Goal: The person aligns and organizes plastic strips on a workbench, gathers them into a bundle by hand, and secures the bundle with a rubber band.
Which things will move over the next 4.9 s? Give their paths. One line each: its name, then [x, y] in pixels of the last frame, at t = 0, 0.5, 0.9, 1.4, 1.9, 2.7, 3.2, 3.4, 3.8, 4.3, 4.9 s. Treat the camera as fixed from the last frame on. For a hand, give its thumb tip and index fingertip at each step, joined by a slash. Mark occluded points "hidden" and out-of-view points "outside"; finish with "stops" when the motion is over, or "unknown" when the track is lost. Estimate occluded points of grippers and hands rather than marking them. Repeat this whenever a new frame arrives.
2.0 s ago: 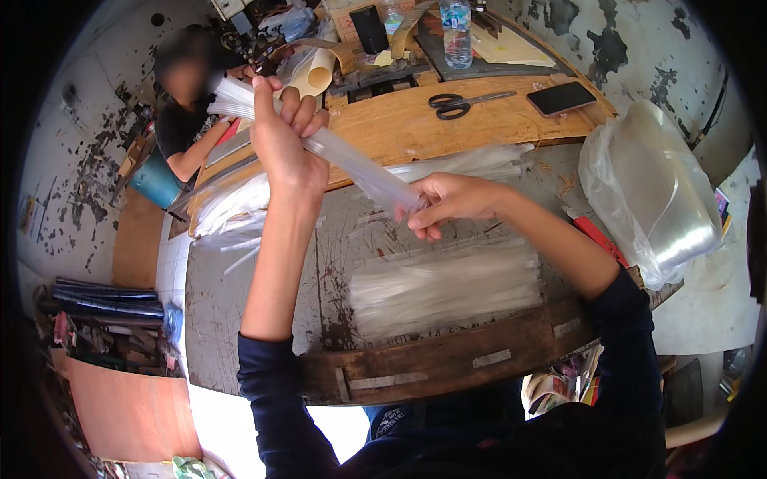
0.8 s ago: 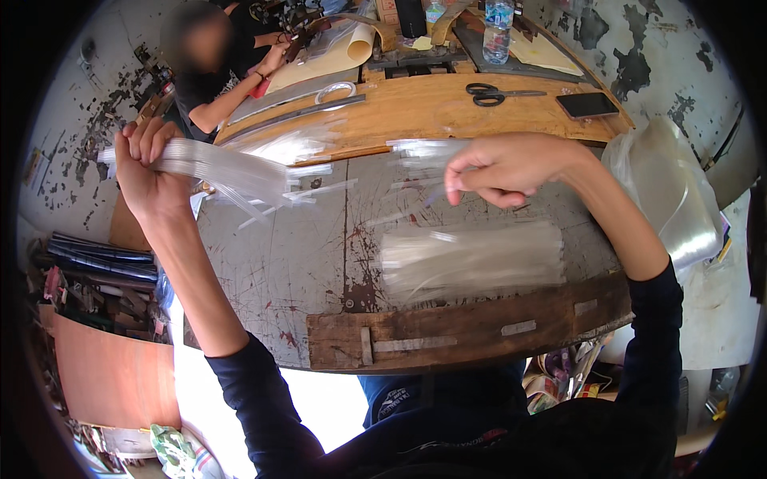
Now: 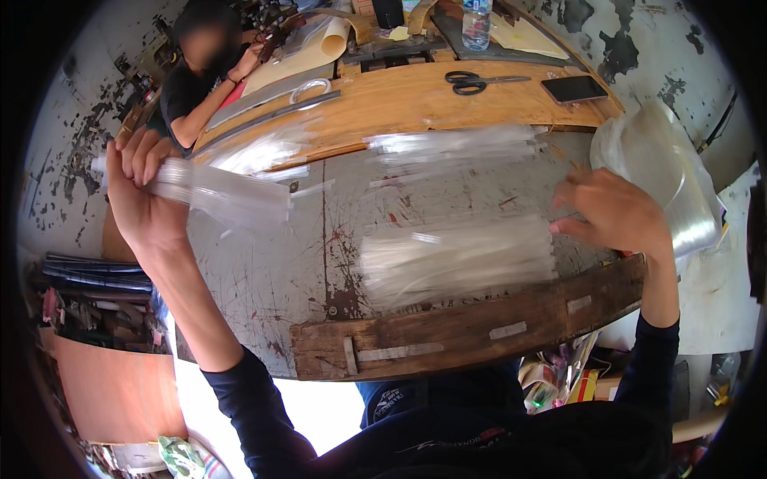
bundle of clear plastic strips: [198, 186] [348, 143] [415, 221] [451, 247] hidden hidden hidden hidden hidden hidden hidden
left hand: [113, 136]/[117, 154] [222, 61]/[265, 82] [337, 190]/[347, 193] [381, 271]/[384, 245] [428, 308]/[447, 218] [410, 285]/[442, 214] [400, 283]/[418, 221] [404, 295]/[422, 232] [407, 289]/[425, 215] [410, 281]/[417, 199] [342, 112]/[348, 101]
right hand: [559, 230]/[568, 207] [391, 227]/[394, 213] [521, 248]/[524, 245] [524, 258]/[539, 248] [526, 261]/[530, 237] [516, 271]/[487, 212] [516, 268]/[492, 222] [520, 273]/[496, 229] [516, 264]/[493, 214] [523, 262]/[491, 191] [469, 159]/[468, 146]

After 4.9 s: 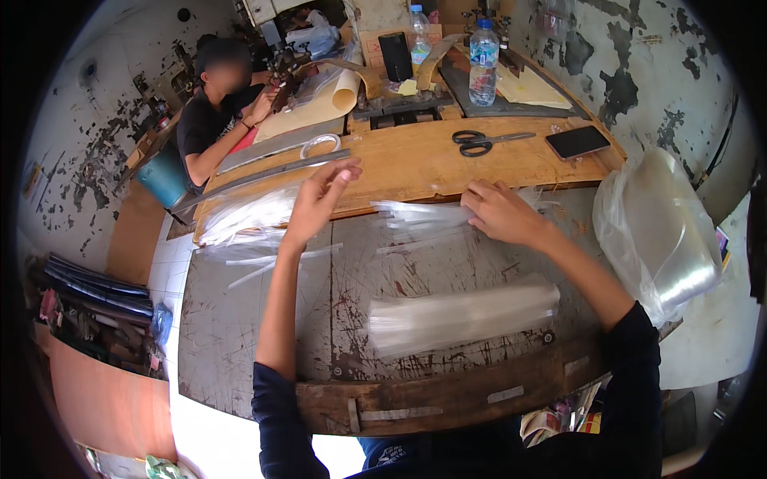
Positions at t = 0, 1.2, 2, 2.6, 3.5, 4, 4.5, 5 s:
bundle of clear plastic strips: [461, 213] [476, 190] [403, 155] [425, 137] [450, 141] [452, 157] [463, 162] [413, 165]
left hand: [351, 175]/[356, 162] [455, 233]/[459, 241] [367, 77]/[383, 85] [441, 81]/[456, 88] [468, 99]/[482, 108] [501, 132]/[491, 117] [511, 138]/[496, 134] [366, 74]/[389, 103]
right hand: [473, 220]/[472, 208] [463, 197]/[472, 182] [416, 217]/[440, 229] [410, 228]/[417, 229] [421, 220]/[440, 234] [423, 222]/[433, 237] [433, 213]/[440, 229] [420, 222]/[449, 235]

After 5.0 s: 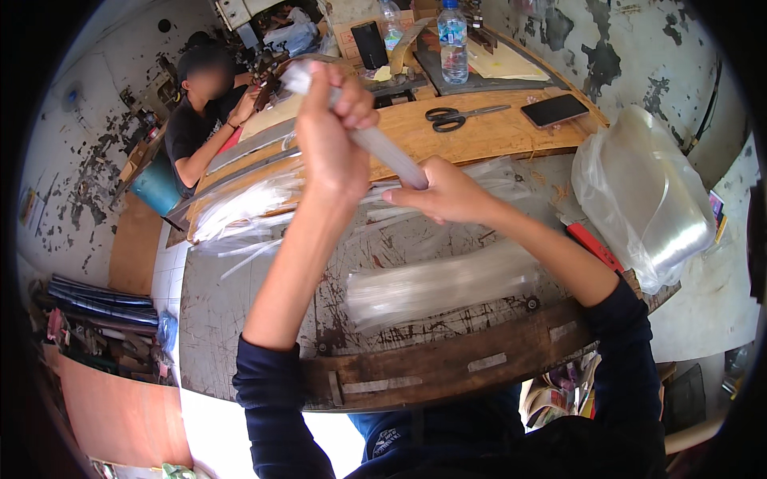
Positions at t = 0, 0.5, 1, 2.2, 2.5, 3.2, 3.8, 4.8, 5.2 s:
bundle of clear plastic strips: [374, 141] [407, 219] [409, 215] [391, 144] [372, 167] [398, 195] [335, 176] [364, 170] [361, 172]
left hand: [320, 64]/[343, 87] [353, 211]/[362, 212] [359, 222]/[361, 211] [360, 72]/[338, 24] [358, 103]/[328, 105] [382, 139]/[411, 174] [296, 105]/[323, 103] [358, 106]/[375, 131] [359, 112]/[372, 147]
right hand: [390, 196]/[422, 207] [449, 242]/[485, 228] [467, 241]/[498, 225] [370, 181]/[411, 204] [353, 198]/[379, 214] [364, 197]/[383, 211] [353, 238]/[373, 258] [351, 217]/[377, 233] [355, 224]/[384, 239]

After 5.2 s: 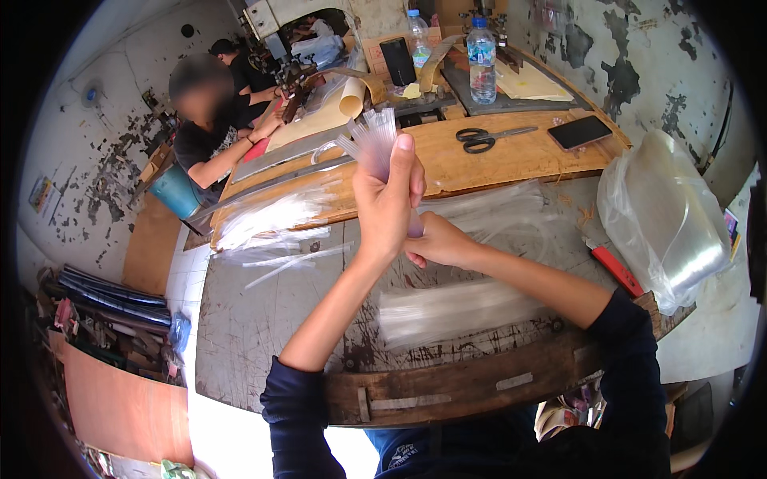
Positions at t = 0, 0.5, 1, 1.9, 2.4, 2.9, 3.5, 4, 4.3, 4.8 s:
bundle of clear plastic strips: [398, 192] [402, 191] [407, 225] [468, 293] hidden hidden hidden hidden hidden hidden
left hand: [403, 133]/[414, 168] [410, 134]/[419, 185] [311, 185]/[339, 207] [406, 330]/[401, 280] [435, 333]/[442, 279] [427, 263]/[423, 232] [356, 235]/[359, 237] [358, 239]/[361, 243] stops
right hand: [387, 242]/[414, 258] [385, 240]/[409, 255] [471, 247]/[485, 257] [536, 280]/[555, 290] [559, 274]/[567, 260] [506, 218]/[505, 205] [576, 143]/[577, 131] [598, 119]/[599, 113] [603, 116]/[608, 114] [598, 120]/[596, 123]

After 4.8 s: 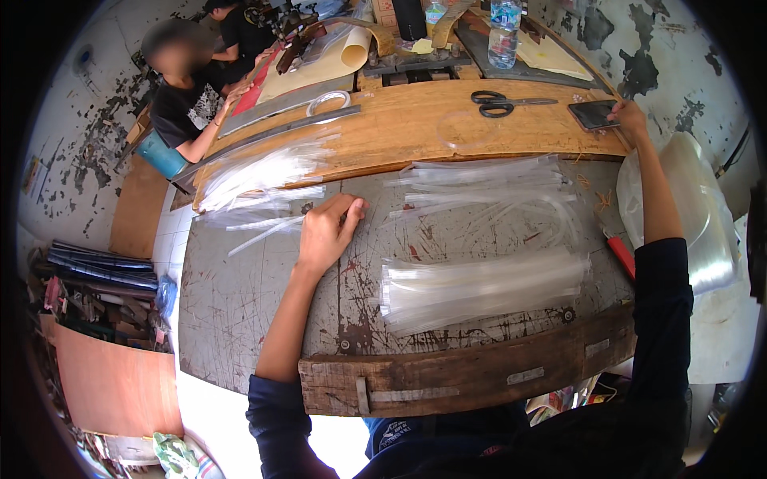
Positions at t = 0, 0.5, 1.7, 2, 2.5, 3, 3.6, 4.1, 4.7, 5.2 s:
thin clear plastic strip: hidden hidden [459, 199] [455, 197] [455, 203] [449, 183] [447, 185] [451, 186] [455, 192] [452, 195]
left hand: [359, 202]/[360, 207] [359, 202]/[360, 207] [438, 214]/[444, 194] [428, 202]/[445, 185] [439, 199]/[445, 187] [414, 181]/[427, 168] [422, 184]/[432, 173] [426, 188]/[436, 171] [434, 197]/[440, 175] [437, 195]/[446, 175]
right hand: [618, 106]/[615, 109] [611, 108]/[606, 109] [483, 208]/[486, 198] [479, 203]/[473, 199] [468, 205]/[462, 199] [475, 196]/[470, 192] [476, 193]/[464, 189] [472, 197]/[465, 188] [473, 195]/[473, 192] [466, 201]/[468, 199]

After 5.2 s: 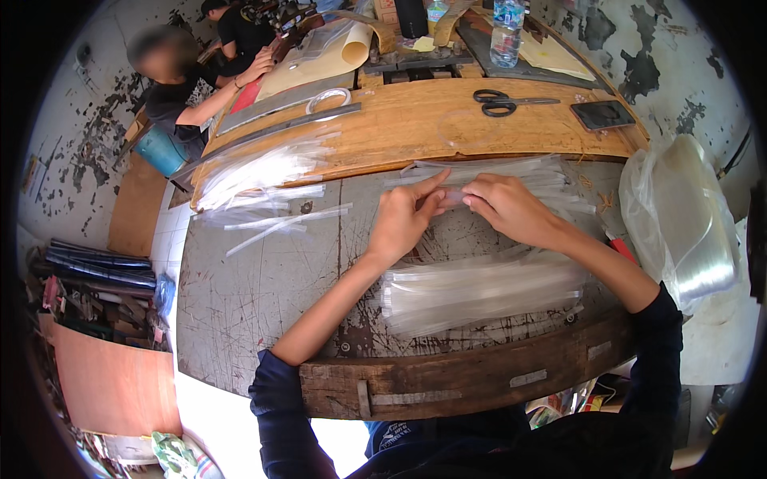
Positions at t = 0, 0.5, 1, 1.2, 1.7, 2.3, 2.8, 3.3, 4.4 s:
thin clear plastic strip: [454, 195] [457, 197] [458, 193] [455, 194] [453, 187] [476, 264] hidden hidden hidden
left hand: [439, 195]/[448, 175] [437, 224]/[448, 166] [449, 209]/[463, 156] [449, 200]/[455, 175] [375, 190]/[377, 181] [389, 294]/[394, 285] [314, 238]/[325, 229] [313, 236]/[323, 229] [337, 252]/[345, 237]
right hand: [468, 201]/[470, 199] [464, 201]/[470, 204] [461, 200]/[459, 192] [461, 203]/[460, 188] [531, 199]/[533, 204] [576, 267]/[557, 242] [612, 130]/[603, 108] [611, 135]/[601, 114] [593, 131]/[602, 111]

